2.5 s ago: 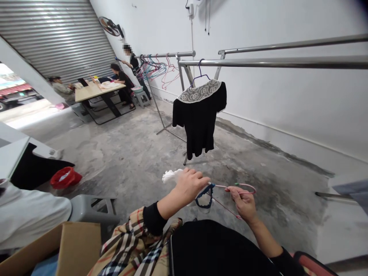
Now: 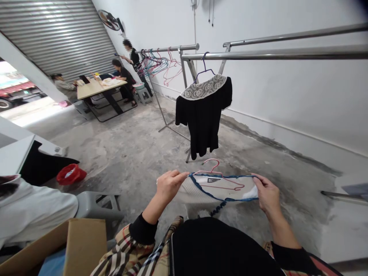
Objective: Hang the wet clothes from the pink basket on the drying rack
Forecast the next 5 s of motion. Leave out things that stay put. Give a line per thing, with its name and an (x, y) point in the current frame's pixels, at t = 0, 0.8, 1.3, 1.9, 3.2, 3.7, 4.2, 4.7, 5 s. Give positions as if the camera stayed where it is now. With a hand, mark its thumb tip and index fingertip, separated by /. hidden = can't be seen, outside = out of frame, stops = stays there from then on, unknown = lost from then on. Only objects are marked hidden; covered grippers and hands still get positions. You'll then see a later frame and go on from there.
white top with blue trim: (219, 195) (214, 180) (221, 193) (222, 184) (252, 124) (221, 130) (214, 126) (218, 132) (219, 129)
pink wire hanger: (216, 176) (210, 164) (222, 166) (231, 171) (274, 62) (232, 72) (225, 71) (229, 74) (228, 74)
left hand: (184, 176)/(188, 174) (187, 168)/(190, 164) (180, 167)/(180, 161) (169, 162)/(170, 162) (178, 182)/(177, 178) (172, 185)/(172, 181) (169, 183)/(169, 181) (171, 182)/(171, 180) (172, 181)/(172, 180)
right hand: (253, 177)/(251, 174) (251, 180)/(243, 177) (270, 192)/(264, 190) (284, 200)/(277, 199) (271, 91)/(272, 82) (224, 88)/(224, 82) (219, 91)/(217, 86) (219, 98)/(217, 93) (216, 104)/(219, 93)

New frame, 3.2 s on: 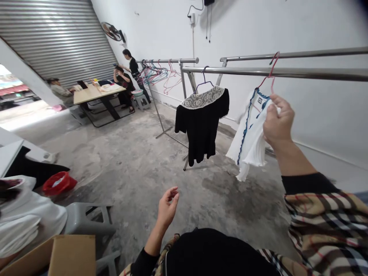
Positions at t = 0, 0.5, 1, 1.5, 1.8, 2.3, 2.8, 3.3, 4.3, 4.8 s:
white top with blue trim: (251, 134) (221, 139) (214, 135) (218, 141) (219, 138) (217, 114) stops
pink wire hanger: (269, 78) (229, 85) (223, 84) (226, 87) (225, 86) stops
left hand: (179, 193)/(177, 188) (172, 196)/(171, 192) (169, 194)/(168, 191) (170, 192)/(170, 190) (172, 192)/(172, 190) (177, 190)/(176, 188) (197, 182)/(195, 181) (235, 201)/(233, 199) (283, 273)/(266, 259) outside/(271, 265)
right hand: (269, 105)/(269, 97) (224, 100)/(223, 95) (219, 103)/(217, 98) (219, 109)/(217, 104) (216, 114)/(219, 104) (217, 128)/(225, 116) (244, 216)/(241, 212) outside unknown

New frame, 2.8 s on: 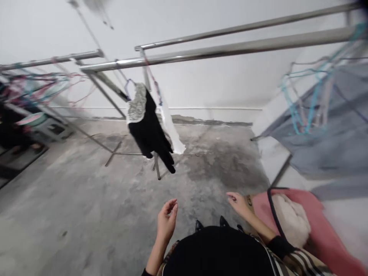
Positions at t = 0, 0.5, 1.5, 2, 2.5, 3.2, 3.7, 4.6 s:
cream textured top: (290, 217) (290, 217) hidden hidden (296, 220) (236, 181) (248, 187) (270, 196)
left hand: (178, 204)/(177, 201) (220, 194)/(216, 191) (270, 220)/(256, 217) (272, 219)/(260, 217) unknown
right hand: (229, 197)/(225, 194) (272, 242)/(268, 236) unknown

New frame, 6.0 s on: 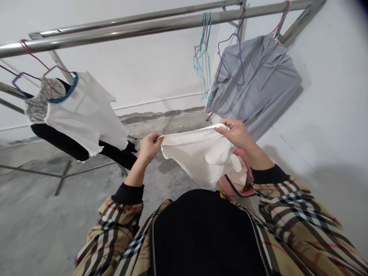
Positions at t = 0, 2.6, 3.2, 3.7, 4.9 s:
cream textured top: (198, 153) (161, 173) (170, 170) (173, 176) (180, 165)
purple wire hanger: (232, 57) (208, 165) (191, 170) (190, 160) (182, 144)
left hand: (164, 138)/(164, 138) (156, 156)/(157, 158) (158, 156)/(161, 151) (173, 158)/(177, 154) (150, 157)/(151, 151)
right hand: (215, 128)/(218, 129) (227, 165)/(219, 163) (203, 170)/(196, 172) (198, 153)/(193, 155) (211, 148)/(211, 142)

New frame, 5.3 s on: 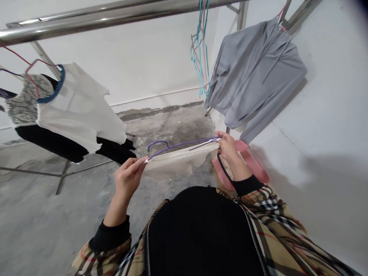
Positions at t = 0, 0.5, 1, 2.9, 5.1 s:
cream textured top: (181, 162) (179, 164) (181, 162) (189, 150) (187, 163)
purple wire hanger: (179, 147) (176, 147) (175, 150) (180, 114) hidden
right hand: (217, 141)/(216, 133) (216, 140)/(213, 132) (214, 140)/(212, 132) (223, 129)/(222, 137) unknown

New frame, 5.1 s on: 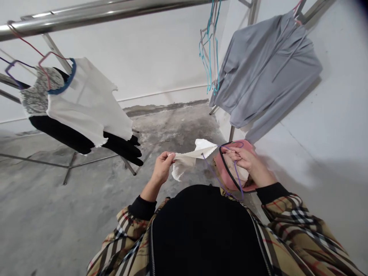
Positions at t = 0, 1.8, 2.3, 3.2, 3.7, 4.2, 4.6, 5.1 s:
cream textured top: (191, 159) (172, 162) (186, 172) (185, 173) (194, 172) (190, 168) (174, 159) (188, 168)
purple wire hanger: hidden (223, 151) (190, 161) (187, 162) (200, 147) (203, 156) (211, 168) (197, 157)
left hand: (176, 153)/(172, 159) (168, 149)/(159, 151) (179, 159)/(170, 159) (182, 163)/(173, 162) (189, 168)/(187, 161) (184, 158)/(186, 160) (172, 149)/(173, 151) (186, 159)/(188, 154)

